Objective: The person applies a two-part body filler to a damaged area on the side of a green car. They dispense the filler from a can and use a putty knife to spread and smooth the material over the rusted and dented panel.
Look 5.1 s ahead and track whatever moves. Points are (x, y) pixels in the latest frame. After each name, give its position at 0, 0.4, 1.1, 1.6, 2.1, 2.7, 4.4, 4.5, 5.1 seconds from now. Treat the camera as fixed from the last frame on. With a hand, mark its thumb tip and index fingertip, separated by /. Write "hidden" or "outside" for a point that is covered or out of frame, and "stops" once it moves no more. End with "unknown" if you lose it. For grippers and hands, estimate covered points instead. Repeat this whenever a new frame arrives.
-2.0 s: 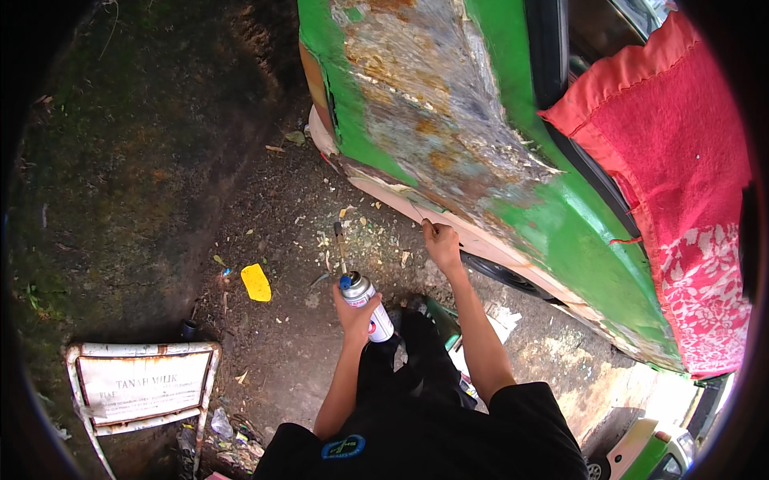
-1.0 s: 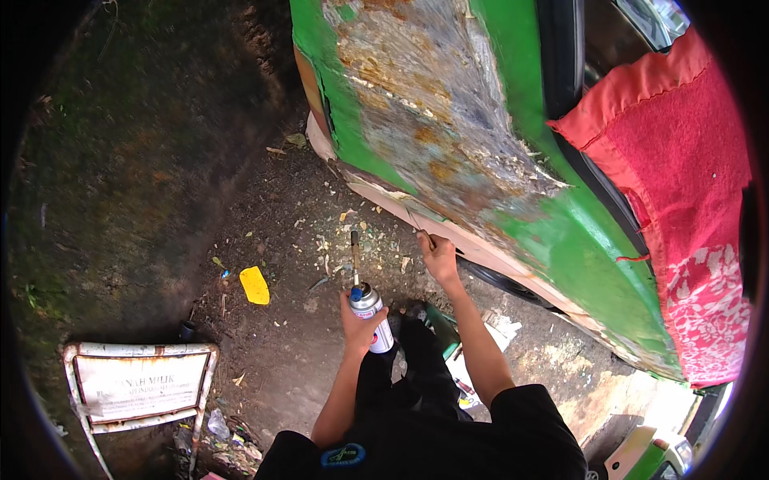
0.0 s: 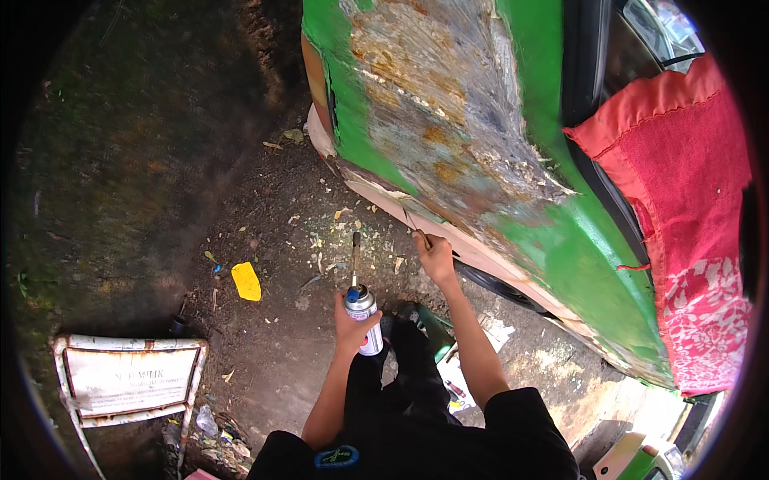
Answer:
butane canister with torch nozzle: (363, 318) (365, 319) (363, 319) (365, 316) (366, 299) (366, 300) (387, 309) stops
putty knife with wooden handle: (417, 230) (421, 234) (422, 233) (416, 230) (420, 234) (423, 233) (449, 248) (448, 241) (436, 226)
left hand: (381, 314)/(356, 297) (383, 314)/(358, 296) (382, 315)/(358, 296) (381, 316)/(362, 291) (377, 296)/(370, 276) (376, 296)/(368, 277) (401, 300)/(393, 282) stops
right hand: (418, 235)/(423, 244) (421, 237)/(427, 249) (421, 237)/(425, 249) (416, 236)/(419, 247) (424, 235)/(421, 254) (425, 236)/(430, 246) (452, 251)/(457, 265) (450, 246)/(456, 261) (433, 226)/(446, 234)

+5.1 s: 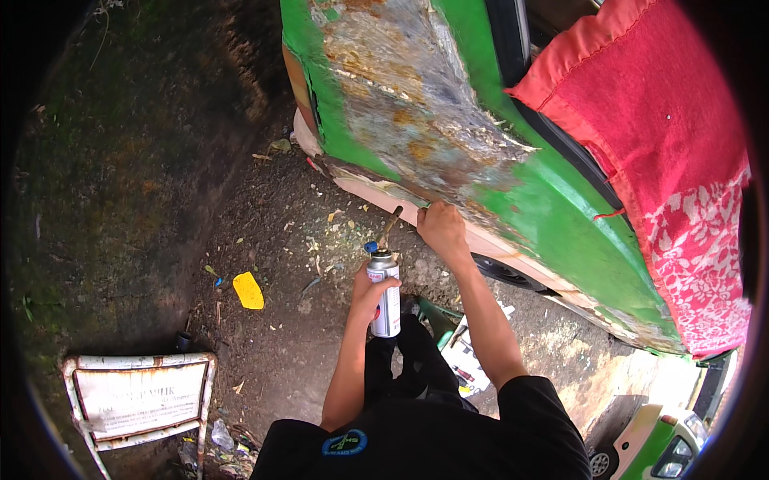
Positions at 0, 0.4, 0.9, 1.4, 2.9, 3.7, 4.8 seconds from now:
butane canister with torch nozzle: (383, 292) (381, 291) (362, 295) (358, 300) (359, 303) (379, 287) (371, 283)
putty knife with wooden handle: (423, 210) (417, 201) (422, 206) (421, 218) (417, 230) (428, 224) (424, 226)
left hand: (396, 282)/(389, 266) (396, 281)/(386, 263) (373, 282)/(359, 266) (371, 291)/(355, 274) (374, 298)/(358, 279) (394, 276)/(383, 260) (386, 273)/(373, 259)
right hand: (420, 210)/(433, 216) (417, 207)/(425, 211) (421, 208)/(431, 217) (421, 222)/(428, 232) (418, 238)/(420, 249) (430, 224)/(431, 240) (429, 230)/(427, 245)

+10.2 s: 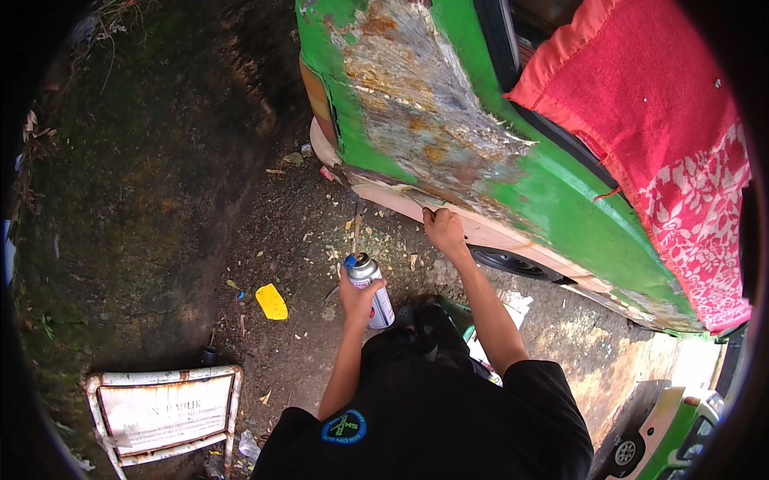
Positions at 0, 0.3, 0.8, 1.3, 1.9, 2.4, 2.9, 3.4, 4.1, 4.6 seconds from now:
butane canister with torch nozzle: (369, 289) (376, 288) (380, 290) (386, 297) (392, 304) (392, 293) (391, 299) (395, 299) (393, 300) (389, 302)
putty knife with wooden handle: (425, 210) (429, 211) (442, 203) (441, 201) (443, 205) (443, 204) (439, 205) (444, 207) (440, 212) (435, 210)
left hand: (382, 281)/(363, 265) (390, 281)/(370, 264) (394, 283)/(375, 264) (400, 288)/(379, 270) (406, 293)/(382, 275) (404, 282)/(381, 267) (403, 287)/(381, 272) (407, 289)/(384, 272) (405, 291)/(381, 274) (402, 293)/(378, 278)
right hand: (424, 212)/(435, 223) (428, 215)/(436, 229) (441, 204)/(454, 215) (439, 200)/(448, 211) (442, 207)/(451, 216) (445, 201)/(453, 214) (443, 202)/(445, 222) (444, 210)/(450, 226) stops

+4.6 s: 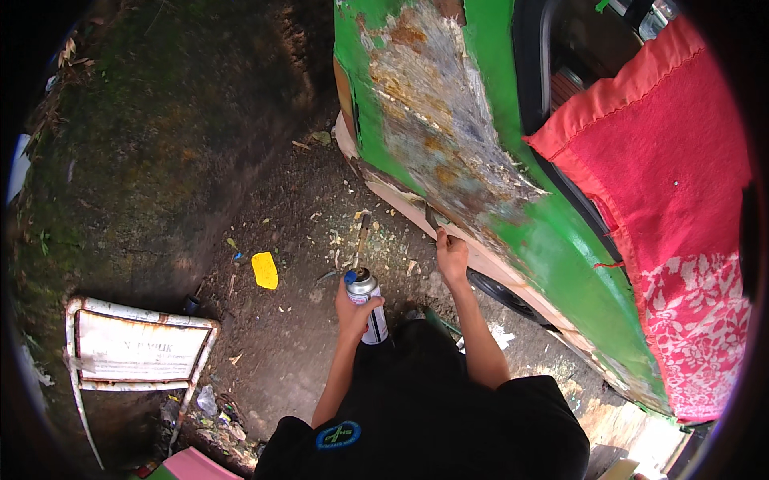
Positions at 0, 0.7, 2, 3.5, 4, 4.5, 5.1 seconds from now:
right hand: (440, 229)/(443, 250) (432, 220)/(436, 240) (438, 227)/(439, 245) (436, 217)/(450, 216) (444, 220)/(455, 219) (433, 213)/(444, 208) (432, 217)/(443, 213)

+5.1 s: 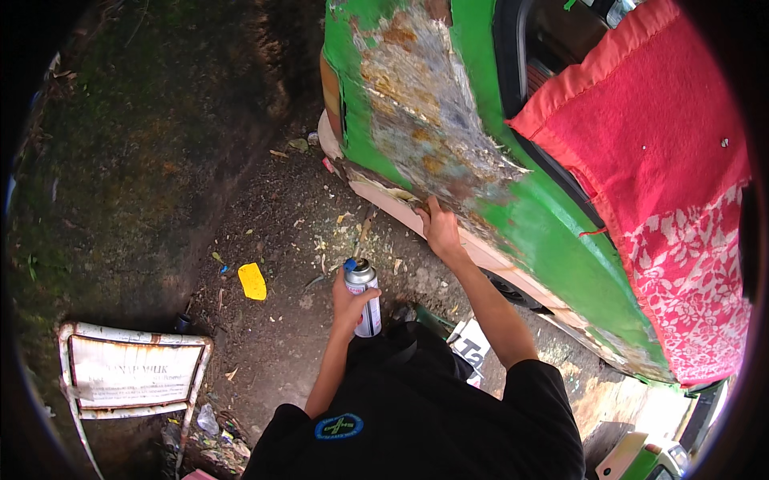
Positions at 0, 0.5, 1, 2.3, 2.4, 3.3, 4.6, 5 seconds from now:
butane canister with torch nozzle: (363, 296) (352, 299) (357, 298) (375, 304) (375, 305) (364, 308) (378, 287) (382, 280)
putty knife with wooden handle: (422, 206) (420, 218) (438, 219) (441, 221) (438, 219) (430, 229) (428, 246) (433, 253)
left hand: (378, 291)/(362, 269) (365, 294)/(346, 273) (371, 293)/(352, 269) (390, 300)/(372, 274) (390, 300)/(372, 273) (378, 306)/(362, 277) (394, 281)/(382, 265) (397, 274)/(388, 257)
right hand: (420, 210)/(429, 206) (421, 227)/(426, 222) (437, 221)/(446, 218) (440, 224)/(449, 219) (437, 222)/(447, 218) (424, 225)/(433, 214) (441, 252)/(443, 253) (443, 256)/(442, 257)

